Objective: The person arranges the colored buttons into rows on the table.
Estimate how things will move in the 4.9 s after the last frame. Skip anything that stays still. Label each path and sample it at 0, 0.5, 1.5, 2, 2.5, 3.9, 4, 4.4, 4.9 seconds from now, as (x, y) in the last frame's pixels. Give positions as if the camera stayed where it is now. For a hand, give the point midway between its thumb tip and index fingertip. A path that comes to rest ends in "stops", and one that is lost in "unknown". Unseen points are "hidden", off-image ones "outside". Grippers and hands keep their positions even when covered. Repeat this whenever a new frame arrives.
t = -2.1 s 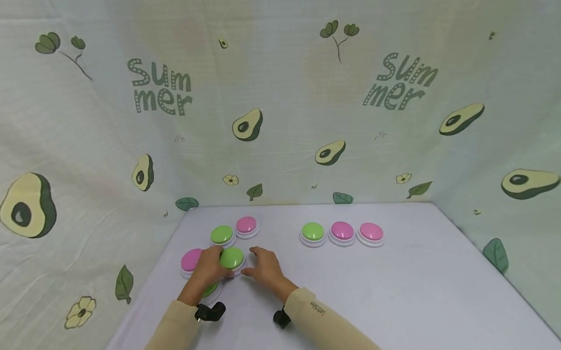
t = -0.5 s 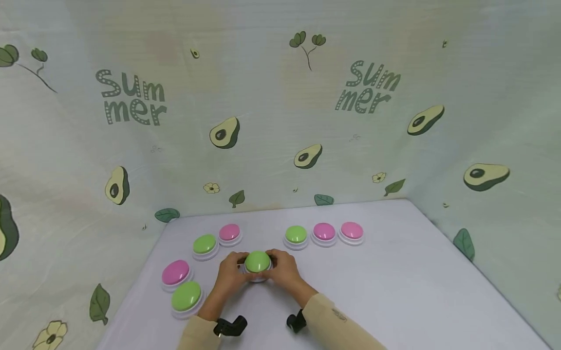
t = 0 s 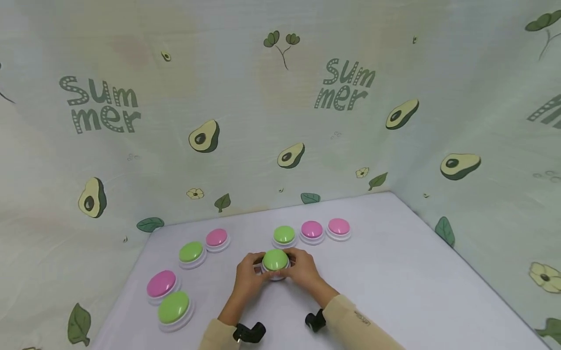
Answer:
green button with white base: (275, 262) (302, 257) (348, 247) (363, 240) (369, 232) (366, 225) stops
left hand: (271, 267) (296, 264) (343, 255) (359, 253) (367, 248) stops
right hand: (280, 266) (307, 262) (357, 252) (373, 245) (378, 237) (376, 230) stops

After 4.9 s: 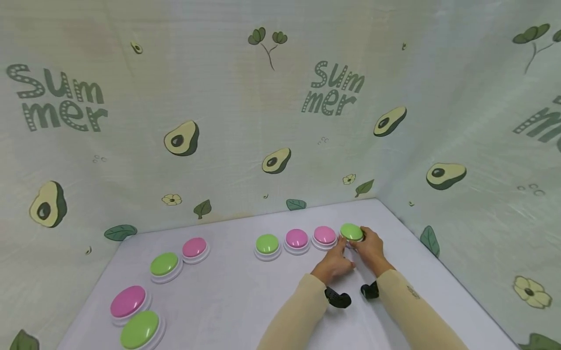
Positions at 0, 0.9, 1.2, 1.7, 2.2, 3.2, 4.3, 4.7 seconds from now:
green button with white base: (140, 331) (140, 331) (140, 331) (140, 331) (140, 331) (142, 330) (160, 318) (187, 301)
left hand: (355, 254) (356, 258) (348, 266) (289, 282) (201, 297) (131, 342) (146, 332) (176, 313)
right hand: (362, 238) (363, 241) (358, 243) (291, 261) (222, 289) (164, 326) (162, 327) (191, 309)

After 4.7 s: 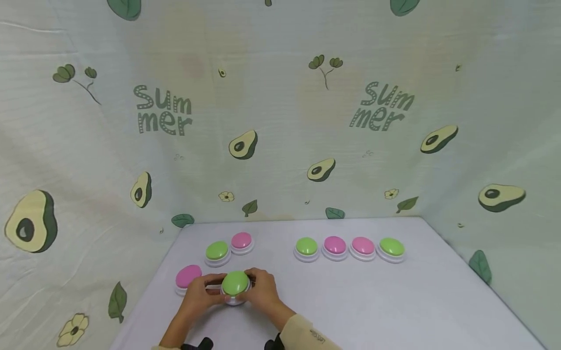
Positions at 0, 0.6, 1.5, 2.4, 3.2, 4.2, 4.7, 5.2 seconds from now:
green button with white base: (235, 285) (277, 273) (312, 273) stops
pink button with white base: (188, 277) (188, 277) (188, 277) (188, 277) (188, 277) (191, 274) (189, 277) (210, 281)
left hand: (227, 292) (270, 280) (306, 280) (305, 280) (303, 280) (195, 271) (185, 281) (205, 285)
right hand: (239, 291) (281, 279) (317, 279) (316, 280) (317, 280) (274, 272) (255, 280) (247, 280)

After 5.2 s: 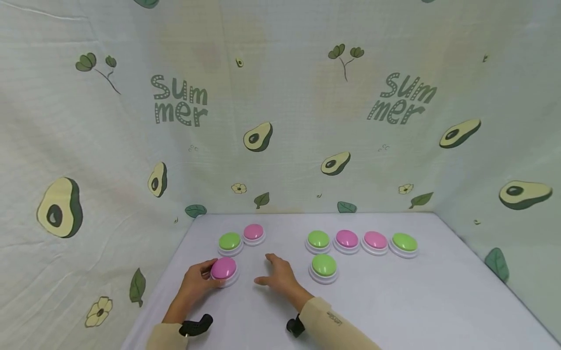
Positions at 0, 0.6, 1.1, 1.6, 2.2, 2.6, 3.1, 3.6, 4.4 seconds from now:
pink button with white base: (224, 270) (253, 273) (259, 269) (273, 260) (307, 251) (331, 249) (350, 255) (354, 261) (357, 264)
left hand: (219, 275) (245, 278) (252, 276) (267, 266) (302, 254) (326, 253) (346, 259) (352, 265) (351, 270)
right hand: (261, 271) (260, 275) (264, 274) (277, 264) (311, 254) (337, 253) (357, 259) (362, 265) (362, 270)

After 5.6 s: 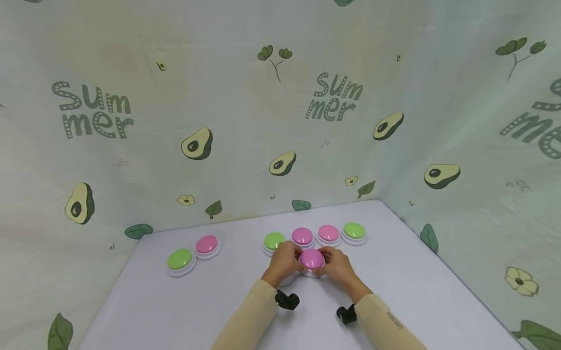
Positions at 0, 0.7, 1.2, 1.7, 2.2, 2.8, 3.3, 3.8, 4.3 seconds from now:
green button with white base: (181, 261) (181, 261) (181, 261) (181, 260) (181, 262) (192, 268) (207, 272) stops
left hand: (307, 266) (295, 252) (225, 251) (177, 263) (175, 267) (184, 276) (198, 280) stops
right hand: (318, 264) (315, 256) (273, 254) (239, 274) (227, 276) (219, 276) stops

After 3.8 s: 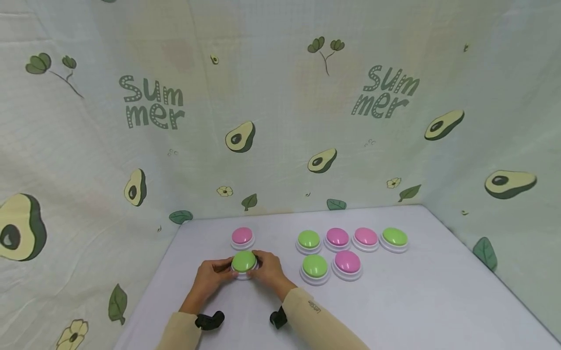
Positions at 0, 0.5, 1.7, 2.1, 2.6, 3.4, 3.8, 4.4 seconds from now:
green button with white base: (245, 262) (245, 264) (294, 251) (328, 249) (358, 250) (383, 256) (383, 260) (382, 261)
left hand: (235, 270) (236, 272) (286, 256) (319, 253) (349, 256) (383, 268) (387, 273) (385, 277)
right hand: (249, 266) (251, 268) (300, 254) (333, 252) (366, 254) (391, 261) (392, 266) (390, 267)

